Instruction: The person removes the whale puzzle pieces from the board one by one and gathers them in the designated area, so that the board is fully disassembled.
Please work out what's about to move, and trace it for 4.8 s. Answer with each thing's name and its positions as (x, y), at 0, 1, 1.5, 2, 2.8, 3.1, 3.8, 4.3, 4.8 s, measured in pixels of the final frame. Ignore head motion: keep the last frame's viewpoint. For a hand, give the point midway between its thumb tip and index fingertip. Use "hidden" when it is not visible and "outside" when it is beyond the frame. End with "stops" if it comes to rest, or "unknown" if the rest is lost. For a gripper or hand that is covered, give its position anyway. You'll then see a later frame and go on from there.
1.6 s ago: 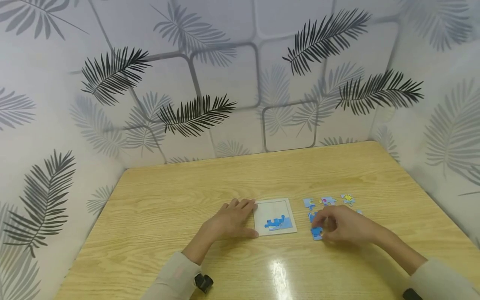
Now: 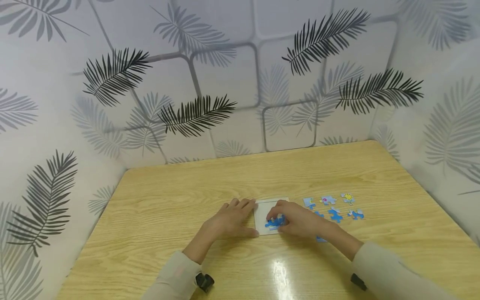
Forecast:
blue and white edge puzzle piece: (275, 223) (281, 221) (315, 219) (338, 229) (341, 233) stops
light blue corner puzzle piece: (286, 222) (286, 222) (286, 222) (286, 222) (286, 222) (286, 222) (284, 223) (285, 222) (307, 214)
right hand: (272, 219) (280, 215) (311, 214) (331, 222) (332, 221) (307, 213) (282, 217) (281, 217) (303, 210)

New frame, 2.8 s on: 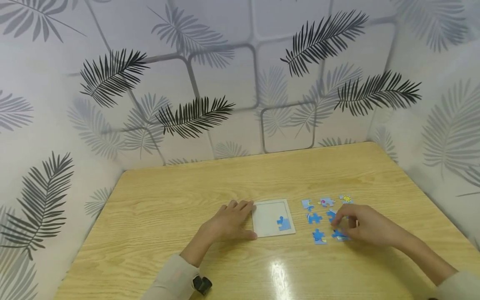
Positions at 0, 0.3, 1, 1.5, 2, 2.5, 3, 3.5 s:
light blue corner puzzle piece: (283, 223) (283, 223) (283, 225) (283, 224) (306, 216) (335, 219) (355, 227) (365, 234)
right hand: (330, 223) (305, 215) (280, 219) (280, 219) (301, 212) (328, 213) (348, 221) (357, 226)

